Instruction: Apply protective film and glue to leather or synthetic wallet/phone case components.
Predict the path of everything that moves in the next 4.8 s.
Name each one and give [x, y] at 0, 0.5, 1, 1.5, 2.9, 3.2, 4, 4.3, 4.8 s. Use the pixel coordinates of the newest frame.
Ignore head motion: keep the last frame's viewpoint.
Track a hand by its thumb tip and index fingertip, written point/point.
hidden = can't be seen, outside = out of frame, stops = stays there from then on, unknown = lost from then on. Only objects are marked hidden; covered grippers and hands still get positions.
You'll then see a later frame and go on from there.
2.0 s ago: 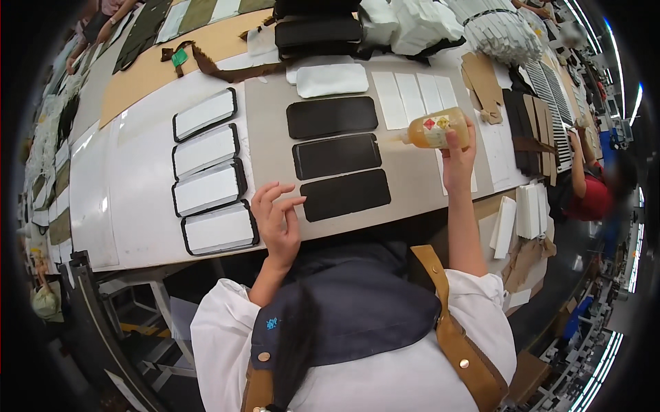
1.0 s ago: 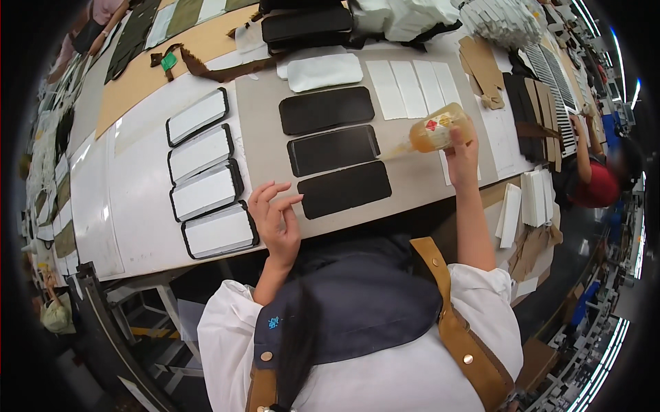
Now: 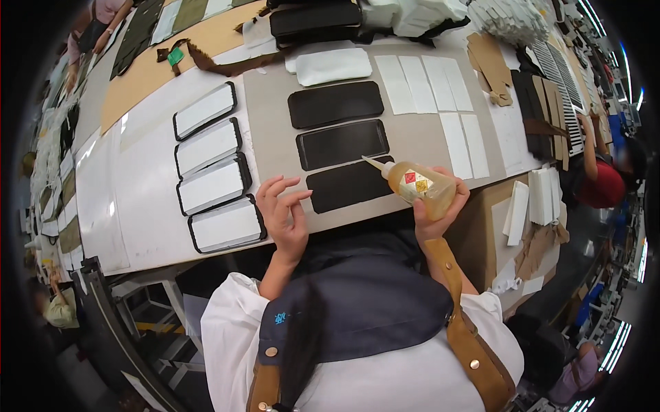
amber glue squeeze bottle: [420, 186] [367, 192] [450, 176] [440, 189] [356, 136] [355, 136] [442, 124] [446, 127] [443, 133]
right hand: [412, 198]/[451, 176] [357, 208]/[397, 176] [461, 184]/[477, 165] [434, 202]/[470, 182] [377, 139]/[373, 95] [376, 141]/[371, 97] [475, 122]/[452, 99] [470, 123]/[459, 100] [467, 131]/[453, 104]

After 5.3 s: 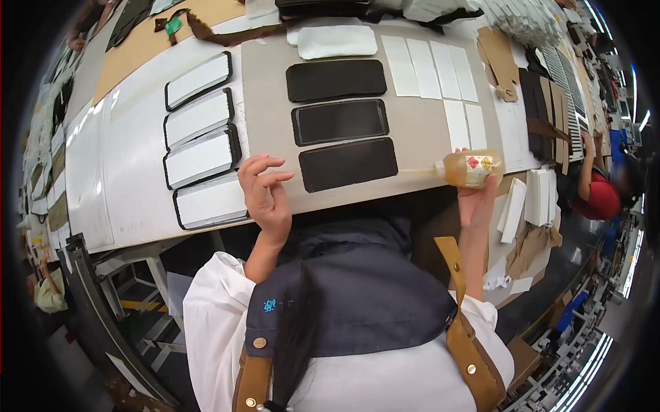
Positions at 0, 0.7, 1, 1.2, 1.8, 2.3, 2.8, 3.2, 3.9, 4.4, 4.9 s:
amber glue squeeze bottle: [472, 168] [440, 212] [414, 219] [390, 221] [517, 160] [516, 154] stops
thin translucent white sheet: [337, 41] [337, 41] [337, 41] [337, 41] [337, 41] [337, 41] [337, 41] [330, 41] [330, 42] [331, 42] [414, 7]
left hand: [274, 179]/[287, 177] [274, 178]/[287, 175] [278, 177]/[291, 176] [278, 180]/[290, 177] [276, 178]/[288, 176] [278, 178]/[289, 177] [280, 177]/[292, 177] [281, 177]/[293, 175] [282, 177]/[295, 173] [344, 123]/[349, 94] [341, 65]/[337, 47]
right hand: [496, 173]/[479, 150] [439, 227]/[472, 207] [409, 240]/[447, 208] [383, 247]/[424, 209] [531, 180]/[527, 169] [507, 119]/[522, 117] [339, 54]/[340, 50] [333, 53]/[337, 48] [336, 44]/[339, 40] [339, 39]/[343, 36] [424, 1]/[422, 2]

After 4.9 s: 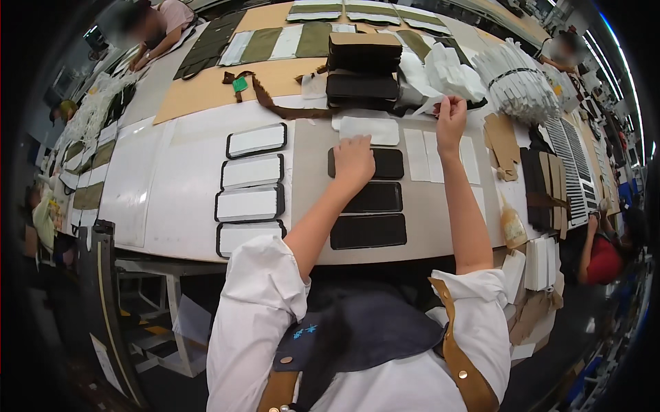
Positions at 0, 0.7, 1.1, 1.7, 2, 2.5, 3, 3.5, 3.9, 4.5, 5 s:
thin translucent white sheet: [430, 105] [359, 190] [364, 204] [375, 224] [371, 231] stops
left hand: [371, 151]/[369, 136] [347, 195]/[352, 195] [364, 209]/[367, 202] [349, 237]/[340, 232] [343, 245]/[329, 241] [342, 245]/[329, 240] [342, 242]/[330, 235] [337, 235]/[328, 235] [333, 233]/[330, 214] [371, 287]/[365, 239] [351, 258]/[335, 214]
right hand: [438, 99]/[436, 99] [380, 200]/[382, 197] [399, 209]/[390, 177] [396, 234]/[401, 229] [391, 240]/[405, 235] [389, 241]/[405, 238] [391, 239]/[404, 232] [397, 230]/[406, 230] [401, 231]/[411, 217] [360, 283]/[370, 239] [388, 251]/[408, 212]

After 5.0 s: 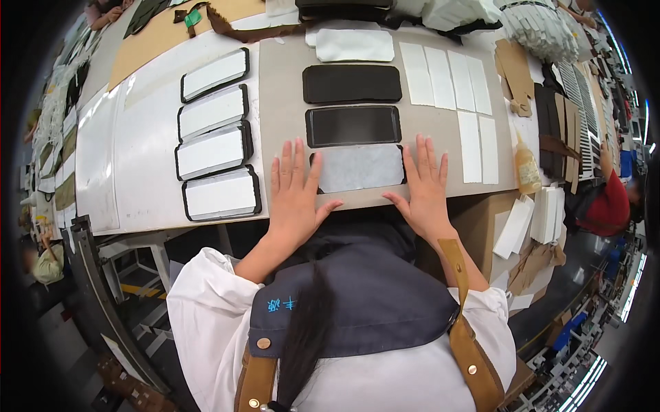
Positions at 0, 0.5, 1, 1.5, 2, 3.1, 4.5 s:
thin translucent white sheet: [355, 45] [347, 44] [348, 45] [391, 54] [353, 133] [353, 125] [352, 124]
left hand: [340, 201]/[317, 149] [316, 168]/[301, 137] [313, 167]/[308, 146] [338, 153]/[342, 121] [337, 128]/[360, 125] [323, 143]/[309, 140] [320, 139]/[307, 126]
right hand: [384, 190]/[408, 143] [344, 61]/[345, 48] [361, 37]/[365, 38] [403, 69]/[404, 60] [413, 118]/[387, 116] [373, 138]/[391, 124] [389, 132]/[399, 129]

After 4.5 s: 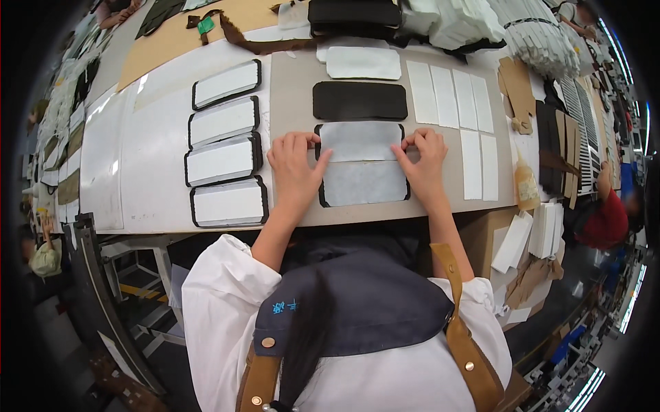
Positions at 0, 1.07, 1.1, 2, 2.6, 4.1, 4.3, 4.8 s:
white rectangular strip: [471, 164] [471, 164] [471, 164] [471, 164] [473, 165] [365, 195] [363, 202] [356, 185]
left hand: [328, 153]/[316, 141] [358, 184]/[340, 137] [356, 184]/[338, 137] [407, 195]/[398, 145] [338, 162]/[319, 122] [356, 205]/[350, 201] [353, 209]/[347, 204] [317, 194]/[316, 178]
right hand: [394, 149]/[404, 146] [362, 173]/[371, 132] [365, 174]/[377, 132] [451, 204]/[469, 179] [473, 203]/[470, 176] [391, 211]/[429, 158] [387, 216]/[387, 173] [385, 201]/[377, 166]

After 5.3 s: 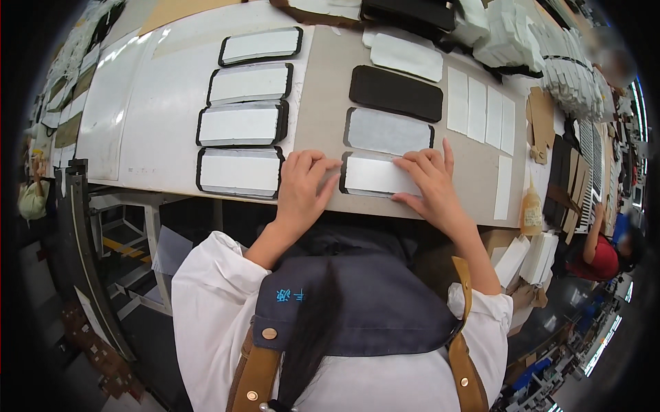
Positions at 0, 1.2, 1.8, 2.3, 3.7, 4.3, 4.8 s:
white rectangular strip: [503, 187] [503, 187] [503, 187] [503, 187] [497, 200] [423, 204] [390, 172]
left hand: [333, 178]/[336, 164] [340, 185]/[344, 168] [338, 184]/[344, 166] [355, 201]/[370, 181] [376, 232]/[397, 188] [400, 199]/[397, 159] [373, 166]/[369, 161]
right hand: [398, 197]/[399, 161] [424, 181]/[424, 163] [423, 180]/[424, 169] [423, 186]/[425, 171] [478, 227]/[499, 203] [458, 211]/[461, 206] [406, 188]/[420, 153]

